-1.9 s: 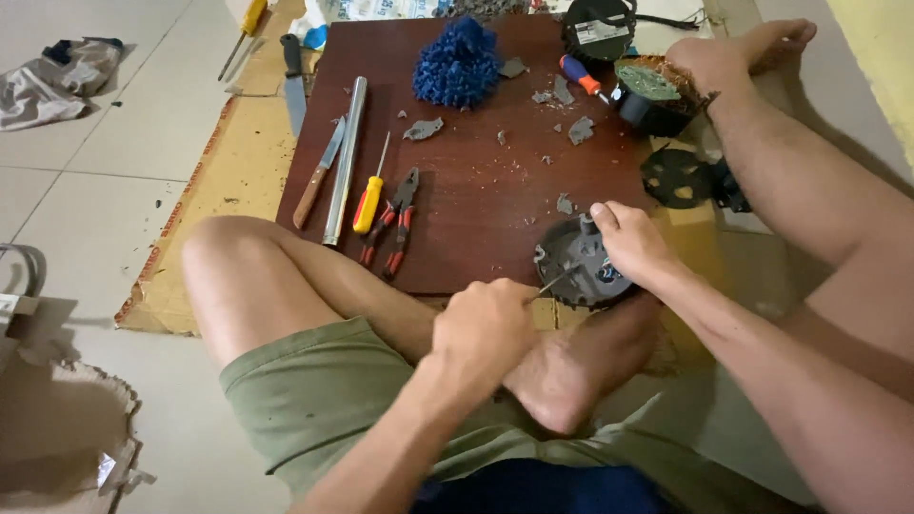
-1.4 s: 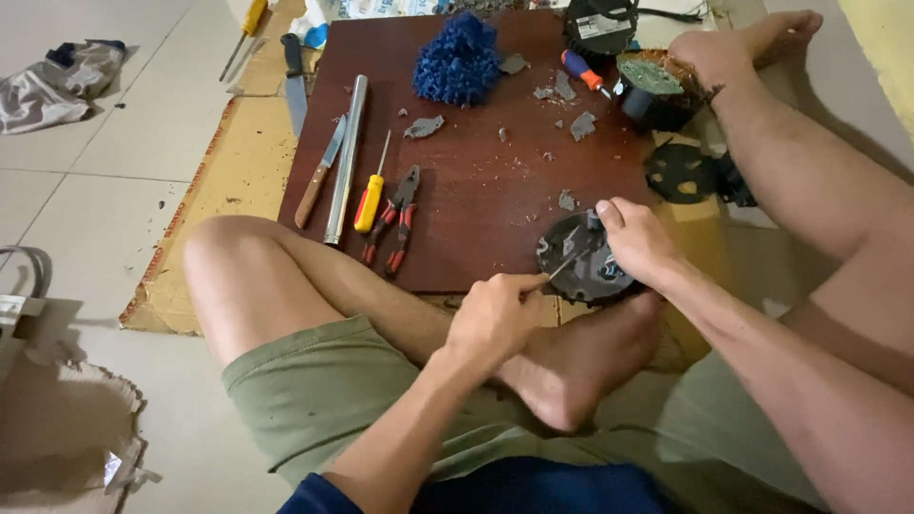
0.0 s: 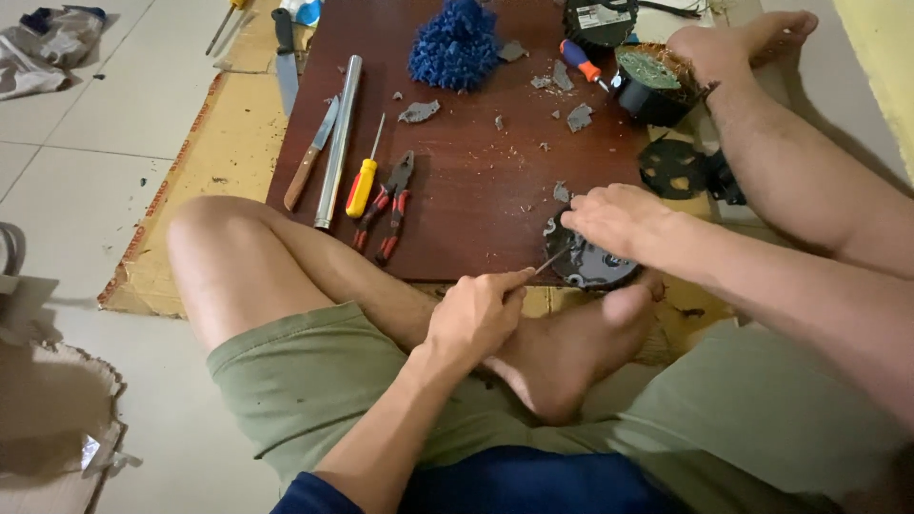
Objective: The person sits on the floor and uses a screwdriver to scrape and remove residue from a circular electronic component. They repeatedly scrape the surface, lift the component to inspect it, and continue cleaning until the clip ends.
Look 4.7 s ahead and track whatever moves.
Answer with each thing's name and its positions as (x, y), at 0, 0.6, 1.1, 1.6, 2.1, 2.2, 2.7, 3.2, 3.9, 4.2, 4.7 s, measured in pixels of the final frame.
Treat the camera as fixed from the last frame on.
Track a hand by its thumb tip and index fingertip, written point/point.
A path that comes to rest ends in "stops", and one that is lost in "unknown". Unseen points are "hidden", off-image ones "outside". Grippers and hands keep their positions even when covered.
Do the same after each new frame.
round black metal housing: (591, 254) (595, 245) (595, 245) (588, 244) (592, 244) (591, 245) (590, 243) (590, 243) (583, 246) (591, 234) (590, 234)
large gray residue piece: hidden (590, 232) (609, 125) (576, 79) stops
left hand: (520, 295)/(528, 278) (519, 293)/(528, 279) (515, 295)/(526, 272) (514, 301)/(520, 299) (527, 297)/(529, 304) (528, 296)/(537, 294) (532, 299)/(532, 307) (528, 301)/(524, 296) (522, 299)/(522, 282) (534, 314)/(533, 274) (523, 287)/(532, 265)
right hand: (589, 220)/(577, 221) (610, 230)/(595, 220) (622, 132)/(611, 121) (604, 207)/(597, 198) (607, 209)/(599, 202) (606, 209)/(598, 201) (605, 208)/(599, 198) (606, 209)/(601, 202) (601, 213)/(598, 206) (612, 206)/(607, 196) (605, 203)/(603, 194)

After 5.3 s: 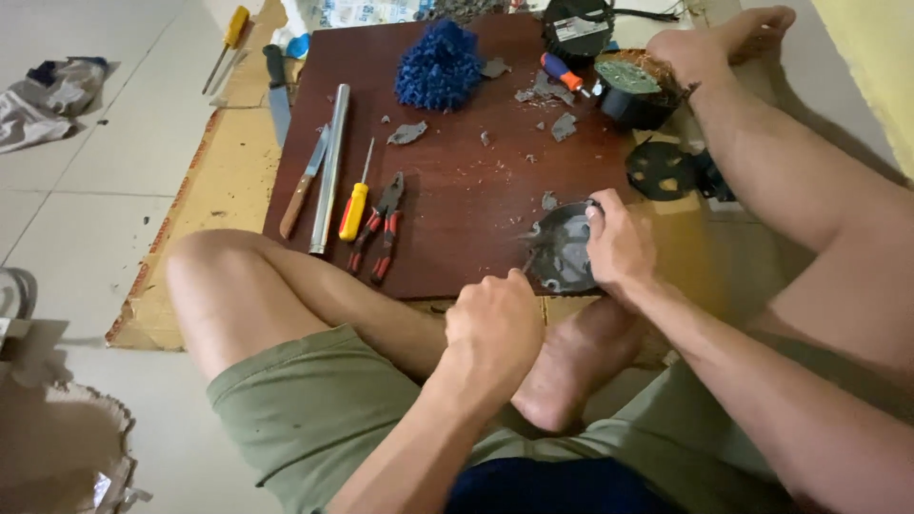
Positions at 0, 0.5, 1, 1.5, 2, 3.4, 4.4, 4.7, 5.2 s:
dark-handled screwdriver: (526, 267) (526, 262) (526, 256) (532, 267) hidden (553, 280) (492, 270) (535, 257) (513, 259)
left hand: (513, 306)/(509, 294) (520, 314)/(514, 302) (504, 299)/(516, 274) (519, 299)/(510, 303) (520, 303)/(516, 304) (547, 301)/(542, 280) (499, 260)/(514, 256) (544, 295)/(538, 296) (556, 253)/(545, 245)
right hand: (588, 213)/(586, 205) (592, 212)/(589, 198) (566, 213)/(604, 209) (606, 208)/(607, 225) (605, 205)/(607, 218) (597, 209)/(606, 219) (591, 214)/(600, 220) (595, 210)/(603, 215) (565, 218)/(584, 222)

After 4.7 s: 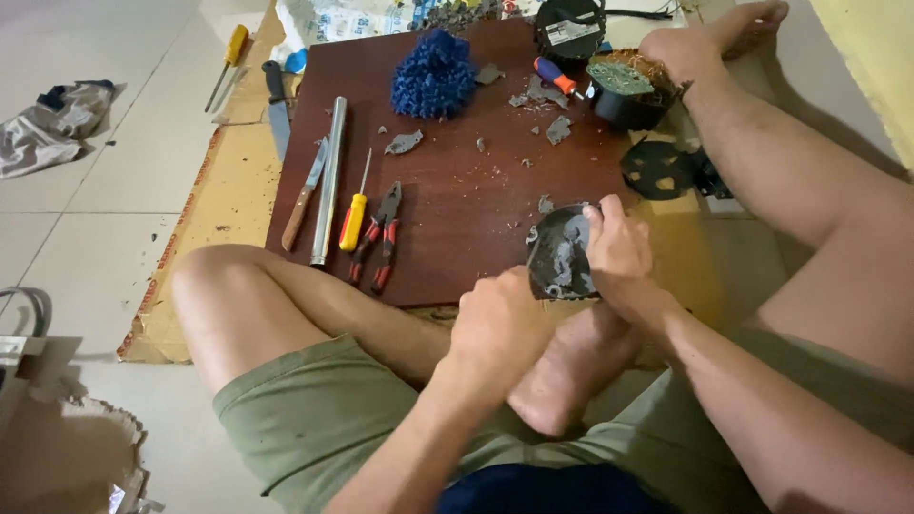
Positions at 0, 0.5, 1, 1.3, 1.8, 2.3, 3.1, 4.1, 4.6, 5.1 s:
dark-handled screwdriver: (528, 261) (507, 263) (488, 266) (514, 267) (542, 261) (529, 286) hidden hidden hidden (524, 292)
left hand: (538, 298)/(534, 300) (548, 256)/(538, 248) (483, 260)/(485, 250) (501, 280)/(509, 277) (529, 303)/(533, 287) (507, 311)/(522, 297) (539, 324)/(527, 327) (497, 312)/(499, 313) (558, 328)/(559, 350) (497, 312)/(520, 302)
right hand: (589, 211)/(598, 215) (560, 220)/(579, 224) (565, 212)/(584, 205) (574, 214)/(590, 214) (583, 216)/(597, 217) (590, 214)/(601, 212) (603, 212)/(613, 211) (590, 212)/(603, 212) (601, 206)/(610, 211) (596, 207)/(607, 207)

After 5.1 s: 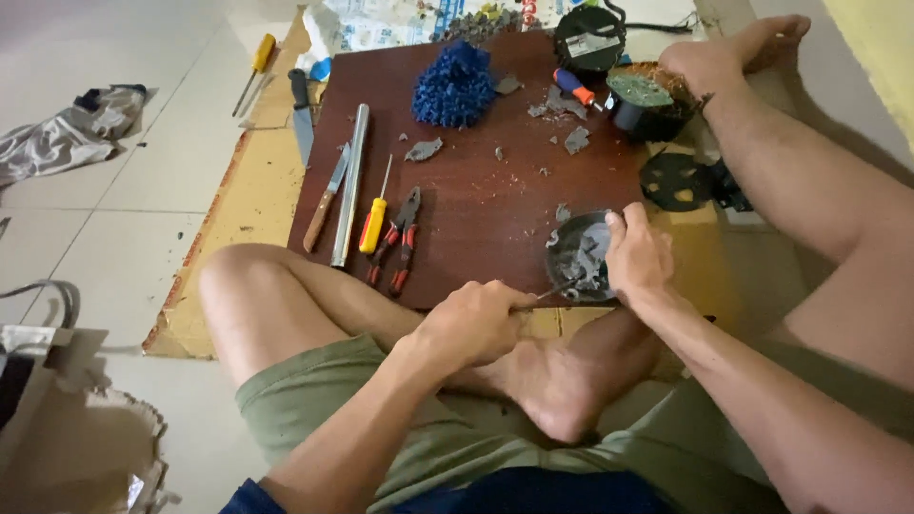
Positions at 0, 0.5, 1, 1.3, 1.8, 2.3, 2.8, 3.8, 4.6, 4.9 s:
round black metal housing: (586, 257) (588, 253) (591, 248) (577, 253) (588, 241) (604, 233) (596, 248) (534, 140) (613, 195) (581, 217)
dark-handled screwdriver: (540, 297) (555, 296) (529, 289) (538, 288) (553, 287) (559, 277) (539, 274) (454, 290) (509, 293) (528, 293)
left hand: (513, 316)/(535, 307) (535, 340)/(547, 307) (513, 314)/(529, 311) (527, 317)/(521, 313) (541, 327)/(543, 326) (558, 289)/(561, 278) (522, 301)/(534, 285) (443, 303)/(455, 292) (504, 316)/(508, 286) (514, 322)/(532, 309)
right hand: (611, 217)/(622, 218) (615, 210)/(624, 217) (598, 214)/(622, 219) (574, 220)/(598, 215) (593, 202)/(618, 208) (626, 198)/(642, 213) (617, 208)/(637, 223) (556, 155)/(542, 116) (653, 188)/(679, 185) (613, 208)/(619, 182)

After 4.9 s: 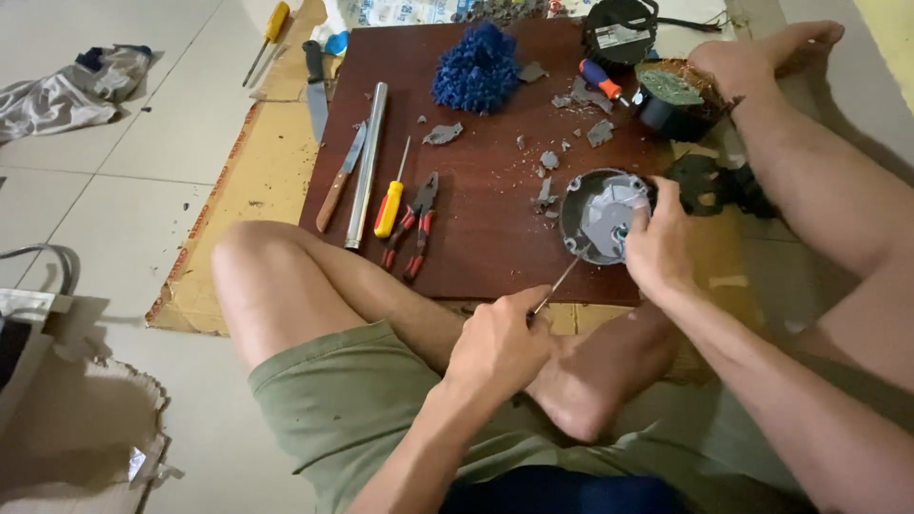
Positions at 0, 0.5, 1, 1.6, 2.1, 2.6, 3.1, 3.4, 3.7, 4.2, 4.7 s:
round black metal housing: (606, 216) (587, 219) (575, 215) (565, 227) (550, 234) (573, 234) (584, 223) (590, 231) (583, 240) (569, 252) (584, 275)
dark-handled screwdriver: (551, 291) (547, 288) (542, 281) (526, 303) (542, 299) (558, 296) (556, 287) (554, 283) (527, 292) (536, 311) (545, 331)
left hand: (537, 320)/(554, 308) (518, 314)/(525, 321) (516, 302)/(530, 309) (500, 326)/(520, 316) (507, 302)/(511, 314) (546, 339)/(548, 330) (549, 326)/(555, 307) (541, 318)/(548, 313) (524, 307)/(531, 299) (493, 298)/(515, 293) (518, 347)/(533, 357)
right hand: (640, 207)/(647, 181) (619, 215)/(604, 159) (610, 205)/(571, 162) (586, 201)/(580, 200) (573, 209)/(568, 202) (604, 214)/(609, 202) (619, 222)/(631, 212) (625, 231)/(643, 221) (624, 242)/(642, 216) (579, 224)/(567, 199) (593, 246)/(589, 230)

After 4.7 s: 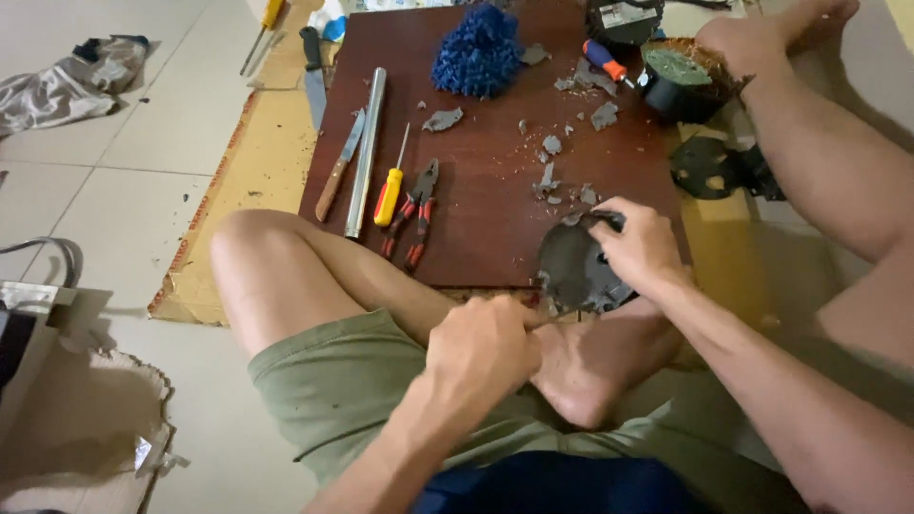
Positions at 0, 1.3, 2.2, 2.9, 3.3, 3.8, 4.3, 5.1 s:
round black metal housing: (587, 263) (621, 225) (616, 238) (612, 231) (601, 226) (609, 222) (617, 209) (622, 235)
dark-handled screwdriver: (546, 320) (593, 285) (585, 299) (588, 276) (576, 271) (576, 267) (567, 268) (585, 277)
left hand: (518, 336)/(533, 346) (579, 308)/(568, 327) (569, 324)/(577, 327) (568, 316)/(572, 305) (571, 302)/(575, 279) (555, 292)/(579, 291) (549, 302)/(560, 299) (561, 306)/(563, 313)
right hand: (596, 233)/(592, 216) (648, 199)/(665, 203) (627, 207)/(648, 212) (635, 204)/(658, 212) (627, 204)/(643, 207) (635, 177)/(653, 199) (622, 170)/(622, 167) (645, 205)/(635, 194)

